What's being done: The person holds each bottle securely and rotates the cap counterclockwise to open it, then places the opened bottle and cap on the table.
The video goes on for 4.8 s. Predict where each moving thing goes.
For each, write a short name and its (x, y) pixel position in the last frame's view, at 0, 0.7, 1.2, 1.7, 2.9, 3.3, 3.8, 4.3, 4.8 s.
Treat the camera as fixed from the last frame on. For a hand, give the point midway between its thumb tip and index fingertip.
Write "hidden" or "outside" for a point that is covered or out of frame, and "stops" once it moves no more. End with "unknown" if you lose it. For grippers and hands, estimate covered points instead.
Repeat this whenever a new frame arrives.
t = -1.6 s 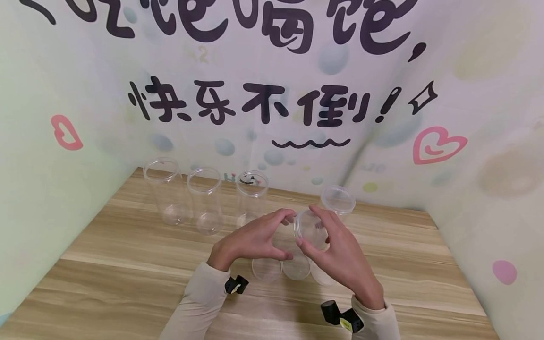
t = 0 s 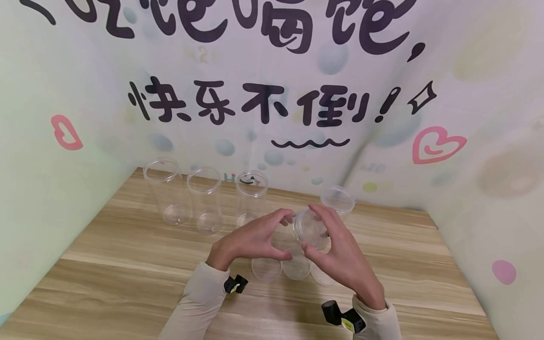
clear plastic bottle: (288, 235) (285, 232) (283, 228) (279, 224) (275, 216) stops
translucent round screw cap: (312, 229) (317, 227) (317, 227) (317, 228) (320, 236) (326, 239) (330, 242) (332, 244) (336, 245)
left hand: (293, 236) (290, 231) (288, 226) (285, 221) (279, 212) stops
right hand: (305, 224) (308, 223) (308, 222) (307, 223) (311, 227) (316, 234) (321, 238) (323, 240) (329, 241)

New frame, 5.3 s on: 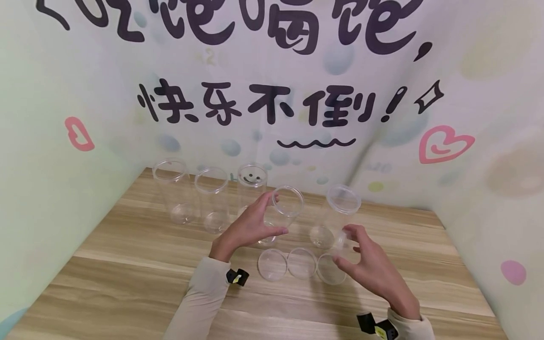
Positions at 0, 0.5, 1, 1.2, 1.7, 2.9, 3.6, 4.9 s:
translucent round screw cap: (343, 244) (345, 244) (348, 245) (348, 244) (352, 246) (356, 251) (355, 253) (355, 258)
left hand: (283, 210) (281, 210) (281, 209) (281, 209) (275, 205) (272, 209) (272, 212) (259, 225)
right hand: (338, 242) (339, 243) (342, 240) (342, 239) (345, 241) (352, 246) (352, 249) (356, 256)

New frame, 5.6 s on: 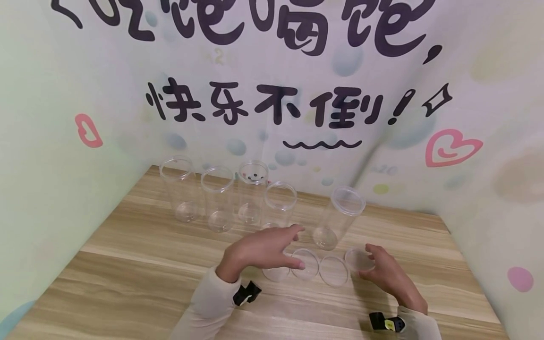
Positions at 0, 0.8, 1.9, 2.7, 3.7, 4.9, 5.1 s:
clear plastic bottle: (337, 219) (337, 219) (337, 219) (337, 218) (335, 224) (322, 225) (323, 228)
translucent round screw cap: (348, 200) (348, 200) (348, 200) (349, 200) (358, 209) (338, 210) (341, 214)
left hand: (303, 247) (321, 227) (335, 217) (339, 215) (340, 221) (325, 224) (326, 226)
right hand: (360, 259) (359, 261) (357, 263) (356, 264) (356, 264) (361, 243) (362, 231)

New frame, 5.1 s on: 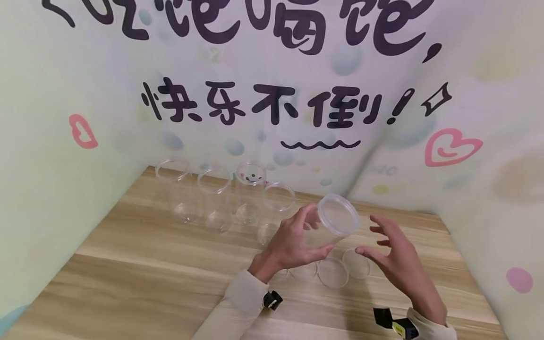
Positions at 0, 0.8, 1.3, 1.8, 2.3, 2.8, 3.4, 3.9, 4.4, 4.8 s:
clear plastic bottle: (321, 230) (327, 241) (328, 242) (327, 242) (326, 241) stops
translucent round screw cap: (339, 215) (351, 229) stops
left hand: (324, 228) (333, 239) (334, 240) (333, 241) (332, 240) stops
right hand: (361, 232) (342, 222) (344, 222) (342, 224) (343, 223) (341, 226) (347, 220) (342, 226) stops

